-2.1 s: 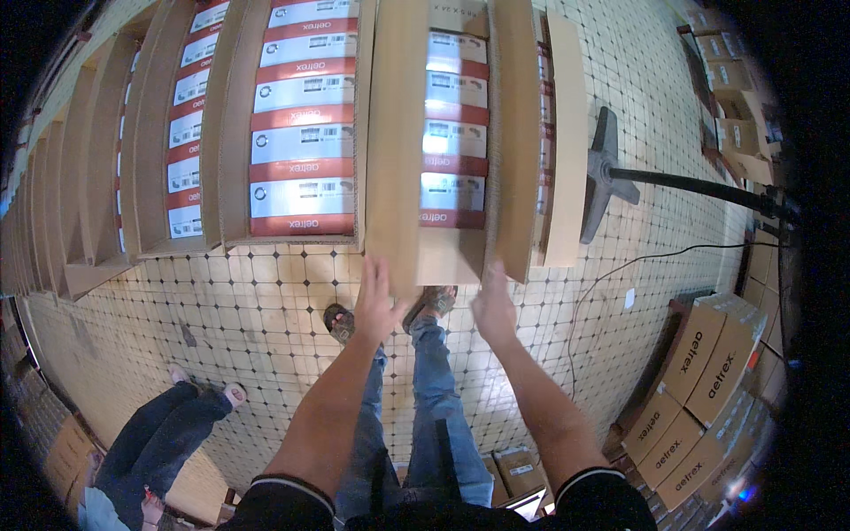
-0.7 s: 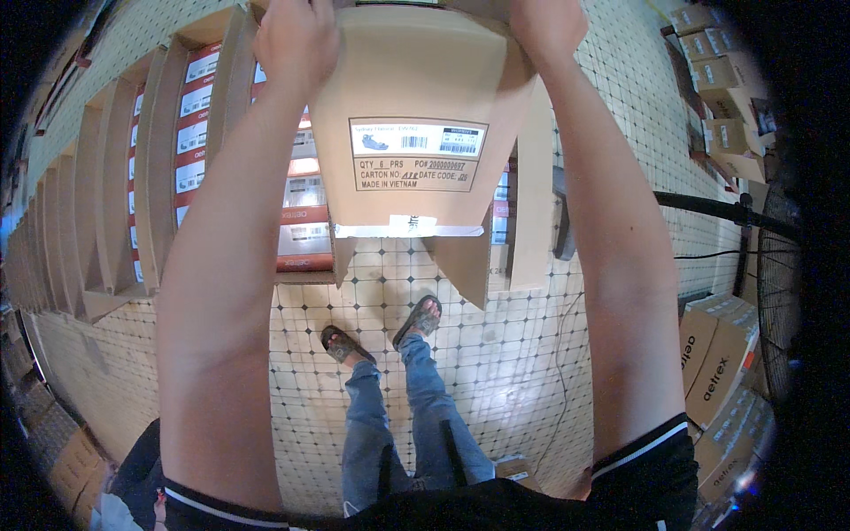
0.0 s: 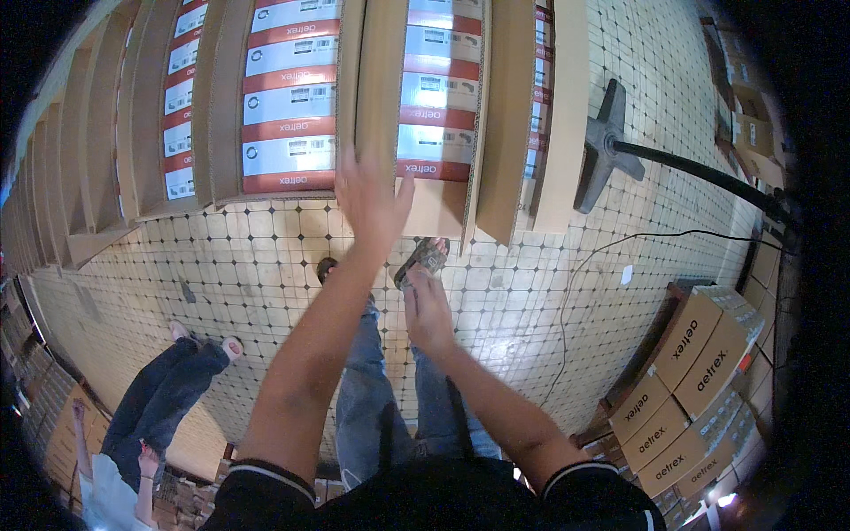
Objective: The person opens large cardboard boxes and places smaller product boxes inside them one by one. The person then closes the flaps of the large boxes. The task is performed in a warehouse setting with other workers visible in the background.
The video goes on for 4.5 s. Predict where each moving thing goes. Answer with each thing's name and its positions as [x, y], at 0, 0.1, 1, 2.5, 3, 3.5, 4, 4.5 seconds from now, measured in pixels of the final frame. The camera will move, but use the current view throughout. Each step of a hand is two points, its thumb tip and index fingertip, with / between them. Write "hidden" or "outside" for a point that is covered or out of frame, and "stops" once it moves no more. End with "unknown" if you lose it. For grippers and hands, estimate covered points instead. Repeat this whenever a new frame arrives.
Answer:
large open cardboard carton of shoe boxes: [436, 100] [436, 100] [417, 128] [420, 104] [419, 106] [424, 91] [422, 84] [424, 69]
left hand: [406, 175]/[369, 139] [394, 143]/[362, 102] [361, 124]/[346, 98] [361, 136]/[343, 111] [358, 146]/[340, 121] [381, 7]/[352, 0] [376, 1]/[359, 6] outside/[352, 6]
right hand: [410, 293]/[412, 275] [402, 227]/[406, 210] [464, 118]/[490, 108] [495, 126]/[504, 125] [496, 129]/[504, 130] [490, 135]/[499, 130] outside/[439, 4] outside

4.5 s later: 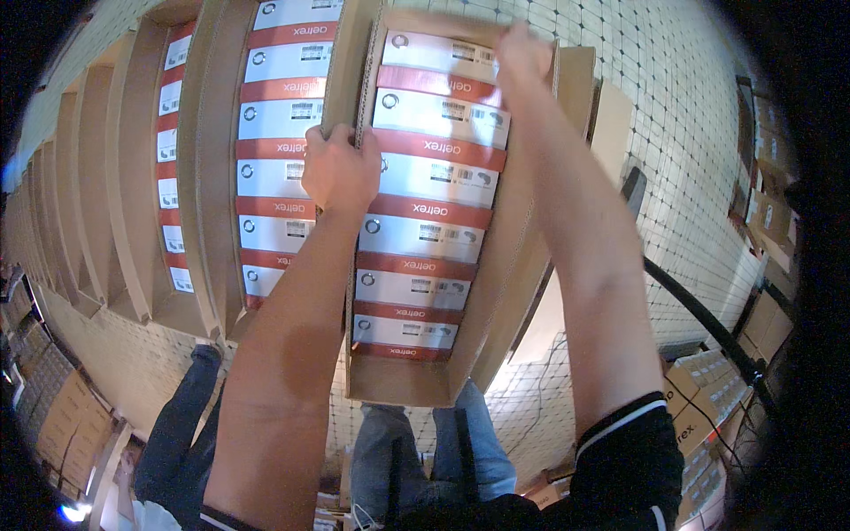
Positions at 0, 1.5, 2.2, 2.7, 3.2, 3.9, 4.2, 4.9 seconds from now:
large open cardboard carton of shoe boxes: [428, 206] [384, 196] stops
large open cardboard carton of shoe boxes: [598, 146] [527, 227] [601, 224] [600, 248] [550, 290] [536, 320] [535, 304] [543, 286]
left hand: [369, 133]/[349, 136] [468, 360]/[458, 347] unknown
right hand: [515, 28]/[506, 42] [535, 353]/[544, 342] [779, 200]/[774, 193] [756, 233]/[751, 222] [499, 422]/[504, 407] [508, 399]/[518, 391] [558, 310]/[580, 296] [584, 298]/[586, 292]

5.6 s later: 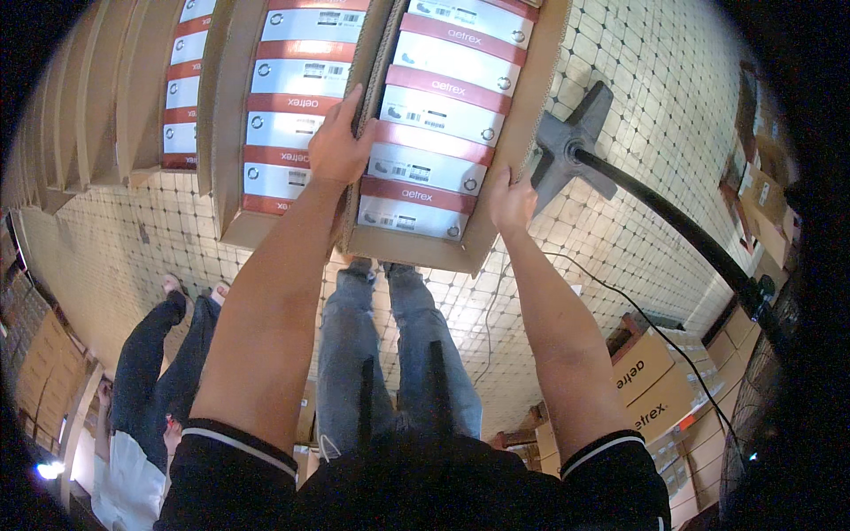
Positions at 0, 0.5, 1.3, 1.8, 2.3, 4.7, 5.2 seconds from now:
large open cardboard carton of shoe boxes: [442, 122] [445, 107] [449, 81] [450, 83] [458, 59] [469, 115] [469, 115]
left hand: [372, 122]/[356, 87] [376, 128]/[357, 93] [407, 8]/outside [408, 6]/outside [410, 6]/outside [547, 370]/[546, 363] [641, 370]/[647, 360]
right hand: [504, 167]/[516, 165] [504, 169]/[516, 168] [527, 99]/[555, 96] outside outside/[461, 15] [499, 429]/[500, 424] [584, 397]/[580, 398]

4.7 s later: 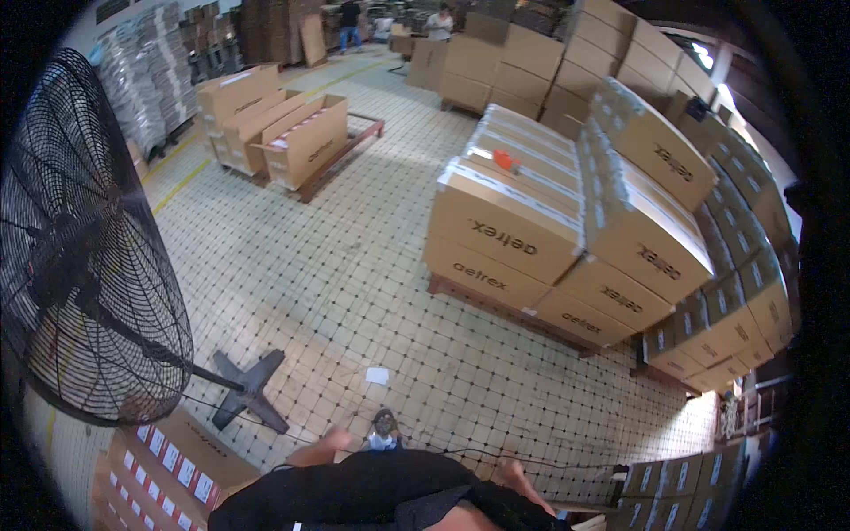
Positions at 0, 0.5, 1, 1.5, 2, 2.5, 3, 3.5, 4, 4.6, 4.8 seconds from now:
left hand: [347, 441]/[346, 440] [353, 332]/[347, 324] [346, 410]/[346, 421] [331, 344]/[330, 353] [418, 364]/[421, 368] [313, 357]/[318, 366] [360, 357]/[367, 365] [334, 356]/[340, 367] [350, 349]/[360, 351] [332, 349]/[336, 359] [339, 351]/[344, 362]
right hand: [501, 460]/[502, 455] [464, 355]/[467, 360] [403, 215]/[405, 221] [326, 260]/[327, 260] [292, 287]/[293, 286] [304, 272]/[307, 271] [312, 271]/[316, 270] [304, 286]/[307, 285] [306, 270]/[308, 268] stops

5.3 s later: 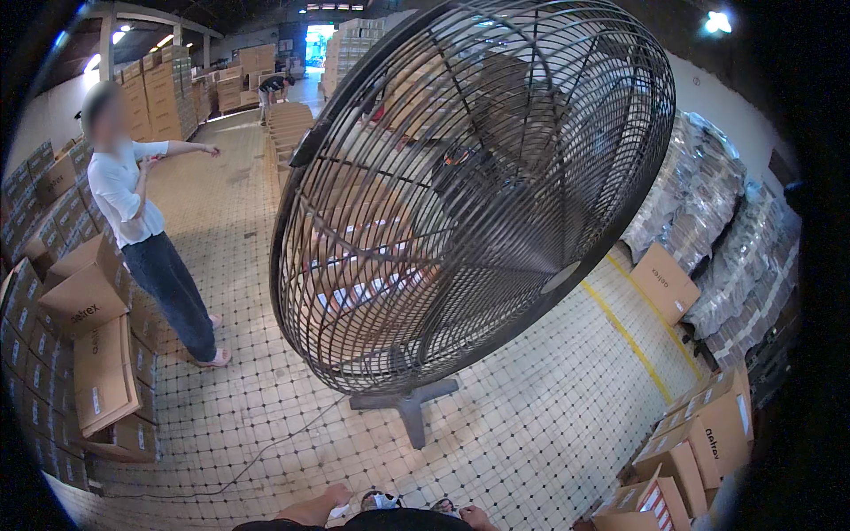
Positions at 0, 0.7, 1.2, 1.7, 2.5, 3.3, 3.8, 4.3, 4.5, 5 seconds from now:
left hand: [354, 497]/[350, 494] [386, 494]/[373, 491] [545, 460]/[535, 456] [539, 377]/[528, 378] [540, 362]/[531, 368] [471, 241]/[463, 246] [488, 284]/[483, 293] [462, 211]/[458, 216] [442, 221]/[437, 227] [415, 200]/[411, 206]
right hand: [455, 509]/[459, 513] [498, 507]/[499, 512] [554, 458]/[556, 460] [584, 389]/[586, 392] [586, 299]/[585, 302] [550, 275]/[550, 278] [518, 243]/[519, 246] [482, 208]/[483, 213] [477, 205]/[477, 209] [470, 204]/[471, 208]

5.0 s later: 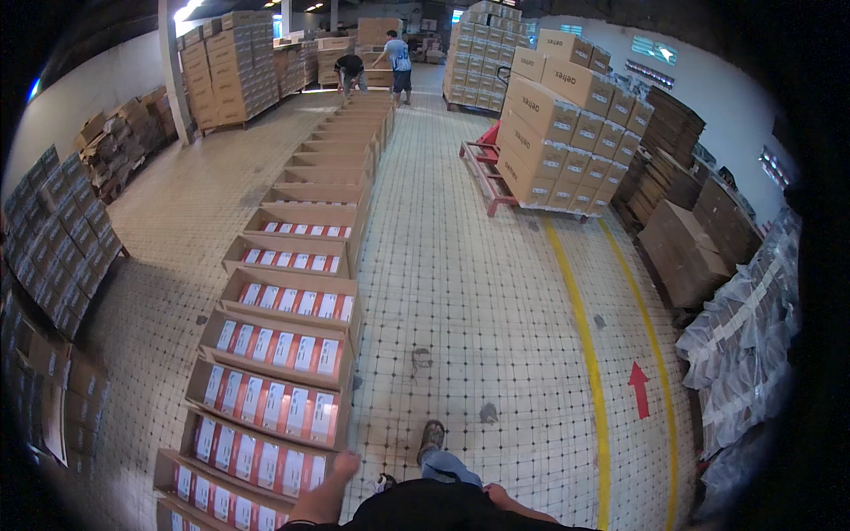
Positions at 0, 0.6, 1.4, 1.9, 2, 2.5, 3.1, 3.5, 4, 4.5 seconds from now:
left hand: [362, 457]/[356, 457] [351, 394]/[341, 397] [384, 324]/[378, 330] [422, 229]/[416, 233] [413, 239]/[405, 243] [420, 230]/[415, 240] [419, 193]/[414, 198] [401, 164]/[398, 169] [406, 173]/[401, 179] [400, 153]/[397, 158]
right hand: [480, 491]/[481, 494] [478, 374]/[479, 379] [497, 356]/[500, 362] [483, 258]/[483, 262] [483, 267]/[484, 272] [492, 228]/[493, 233] [490, 215]/[493, 220] [466, 185]/[466, 190] [451, 161]/[453, 167] [443, 156]/[446, 161]

